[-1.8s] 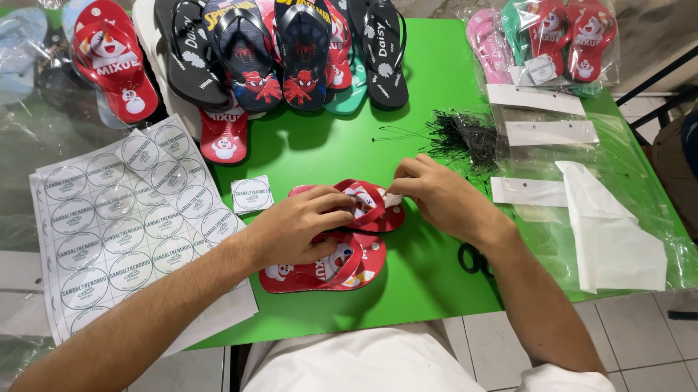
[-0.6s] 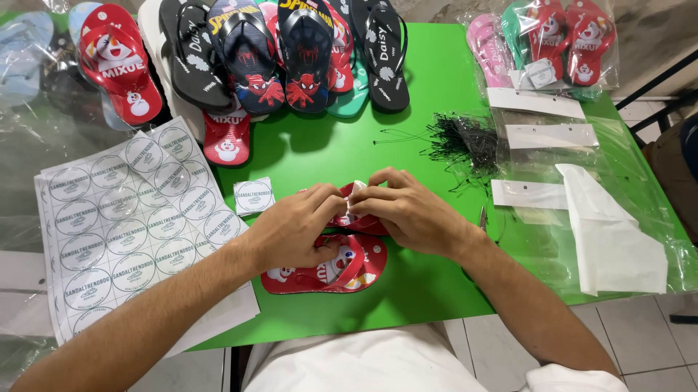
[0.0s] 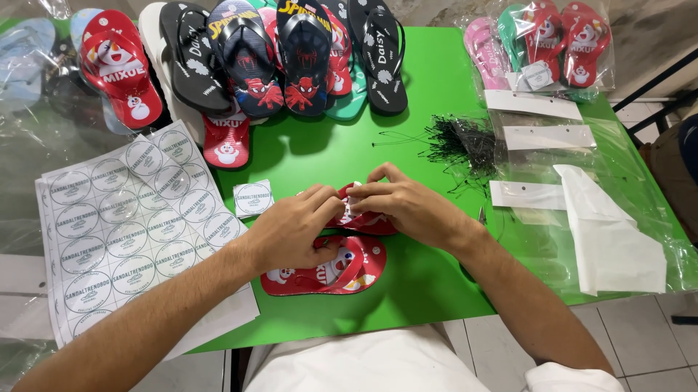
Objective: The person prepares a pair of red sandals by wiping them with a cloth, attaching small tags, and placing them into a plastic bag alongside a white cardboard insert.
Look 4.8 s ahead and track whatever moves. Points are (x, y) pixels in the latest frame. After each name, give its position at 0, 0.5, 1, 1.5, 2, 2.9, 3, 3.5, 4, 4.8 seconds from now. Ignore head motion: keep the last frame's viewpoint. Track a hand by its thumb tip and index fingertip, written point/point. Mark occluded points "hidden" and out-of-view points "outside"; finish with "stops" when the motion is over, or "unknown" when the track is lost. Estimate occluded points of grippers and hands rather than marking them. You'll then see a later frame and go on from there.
small crumpled white wiping cloth: (353, 199) (354, 203) (383, 193) (393, 190) (386, 185) (367, 253) (371, 257) (378, 262) (352, 285) (333, 290)
left hand: (330, 243)/(334, 218) (333, 244)/(335, 221) (332, 245)/(337, 223) (332, 247)/(343, 223) (323, 253)/(348, 223) (324, 250)/(344, 223) stops
right hand: (377, 203)/(355, 211) (357, 191)/(358, 196) (385, 185)/(381, 187) (388, 192)/(381, 189) (384, 188)/(380, 180) (366, 257)/(376, 258) (373, 262)/(380, 263) (375, 266)/(386, 268) (363, 281)/(357, 284) (346, 291)/(337, 303)

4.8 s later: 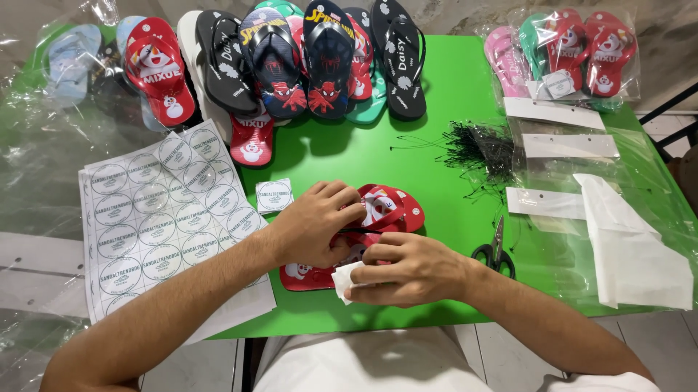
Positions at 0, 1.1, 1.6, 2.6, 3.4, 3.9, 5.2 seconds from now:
small crumpled white wiping cloth: (348, 281) (382, 230) (371, 245) (388, 244) (404, 250) (408, 219) (411, 223)
right hand: (360, 282)/(351, 294) (390, 233)/(390, 240) (381, 248)/(374, 251) (395, 255)/(398, 257) (412, 253)/(412, 252) (408, 219)/(415, 224) (409, 227)/(410, 224)

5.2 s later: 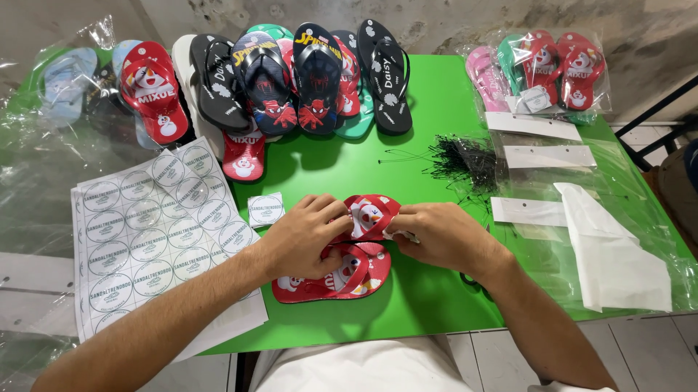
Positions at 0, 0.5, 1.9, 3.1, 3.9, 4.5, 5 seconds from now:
red Mixue flip-flop with black sole: (332, 274) (331, 274) (341, 279) (376, 287) (374, 286) (379, 258) (381, 259)
small crumpled white wiping cloth: (399, 234) (374, 240) (372, 237) (386, 223) (395, 208) (404, 206) (397, 226)
left hand: (333, 254)/(343, 234) (333, 252)/(345, 231) (346, 249)/(352, 226) (371, 291)/(372, 239) (360, 322)/(384, 253) (373, 296)/(377, 226) (370, 287)/(360, 234)
right hand: (397, 238)/(398, 235) (382, 245)/(387, 246) (382, 242)/(381, 239) (398, 238)/(398, 235) (395, 215)/(401, 220) (406, 212)/(410, 211) (395, 227)/(400, 217)

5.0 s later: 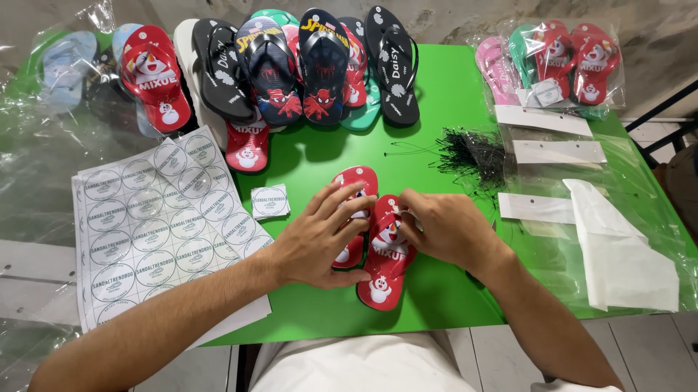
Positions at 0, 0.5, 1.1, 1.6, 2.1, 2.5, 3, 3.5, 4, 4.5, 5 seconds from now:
red Mixue flip-flop with black sole: (387, 253) (392, 251) (392, 243) (393, 248) (392, 252) (403, 258) (404, 258) (406, 257) (405, 258) (377, 271) (358, 267)
small crumpled white wiping cloth: (404, 219) (391, 200) (391, 193) (389, 200) (365, 235) (347, 249) (350, 258) (384, 220) (418, 222) (403, 232) (411, 211)
left hand: (376, 281)/(366, 227) (376, 290)/(372, 215) (378, 285)/(369, 202) (375, 282)/(368, 203) (363, 275)/(376, 202) (370, 291)/(379, 207) (370, 292)/(381, 207) (359, 282)/(385, 208) (351, 277)/(385, 205) (372, 285)/(379, 212) (346, 254)/(373, 217)
right hand: (402, 220)/(407, 210) (400, 202)/(395, 197) (401, 196)/(392, 189) (401, 203)/(392, 196) (378, 238)/(366, 234) (357, 252)/(348, 253) (361, 258)/(361, 267) (394, 224)/(387, 229) (429, 223)/(419, 222) (407, 237)/(399, 238) (413, 217)/(407, 212)

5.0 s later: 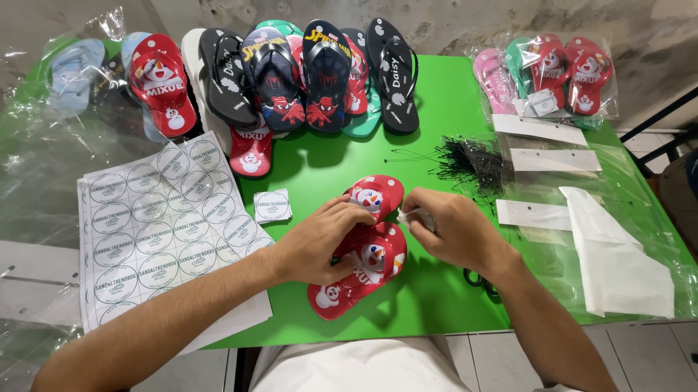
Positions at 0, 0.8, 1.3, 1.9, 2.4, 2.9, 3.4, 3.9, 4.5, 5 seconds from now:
red Mixue flip-flop with black sole: (356, 213) (357, 218) (362, 219) (360, 220) (361, 220) (359, 220) (360, 220) (380, 219) (380, 227) (379, 227)
red Mixue flip-flop with black sole: (359, 271) (341, 274) (339, 273) (339, 274) (339, 275) (339, 275) (340, 275) (347, 251) (335, 238) (335, 239)
small crumpled white wiping cloth: (411, 217) (404, 229) (414, 198) (415, 237) (416, 210) (410, 220) (428, 227) (440, 194) (422, 198) (403, 198)
left hand: (347, 259)/(374, 222) (340, 250)/(374, 229) (337, 251)/(375, 234) (341, 251)/(374, 244) (339, 253)/(375, 244) (352, 255)/(375, 244) (356, 246)/(373, 245) (358, 224)/(374, 223) (357, 213)/(361, 212) (351, 221)/(354, 219)
right hand: (413, 222)/(408, 218) (401, 234)/(398, 232) (416, 205)/(412, 198) (419, 234)/(423, 239) (422, 208)/(415, 208) (413, 226)/(410, 220) (420, 231)/(420, 231) (438, 194)/(430, 193) (422, 199)/(418, 195) (405, 204)/(398, 200)

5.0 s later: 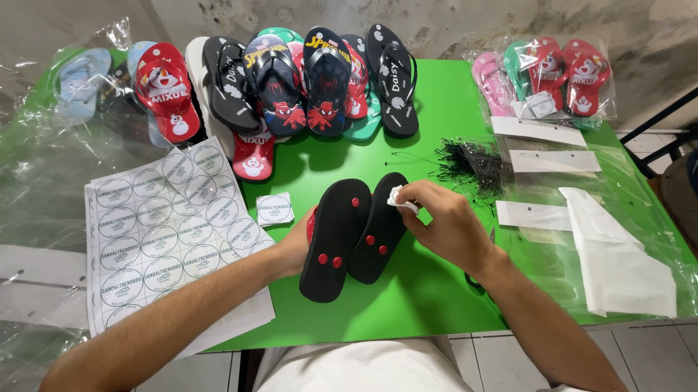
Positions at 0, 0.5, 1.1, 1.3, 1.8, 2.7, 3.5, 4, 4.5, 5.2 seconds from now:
red Mixue flip-flop with black sole: (378, 229) (380, 230) (376, 243) (378, 242) (378, 242) (378, 240) (380, 255) stops
red Mixue flip-flop with black sole: (335, 241) (335, 242) (334, 246) (334, 246) (334, 246) (332, 243) (333, 251) stops
small crumpled white wiping cloth: (401, 199) (379, 236) (385, 220) (385, 230) (386, 254) (384, 234) (373, 220) (374, 240) (345, 269) (343, 276)
left hand: (351, 223)/(353, 222) (351, 225)/(353, 231) (353, 237)/(352, 237) (351, 235)/(349, 238) (351, 233)/(351, 236) (349, 225)/(348, 234) (352, 237)/(361, 226) (350, 226)/(354, 245) (343, 225)/(348, 243) (347, 226)/(357, 240)
right hand: (403, 205)/(396, 202) (384, 238)/(379, 248) (396, 224)/(393, 235) (394, 232)/(392, 246) (395, 252)/(399, 266) (397, 230)/(387, 248) (386, 224)/(377, 238) (385, 238)/(384, 259) (365, 266)/(347, 277) (345, 280)/(350, 287)

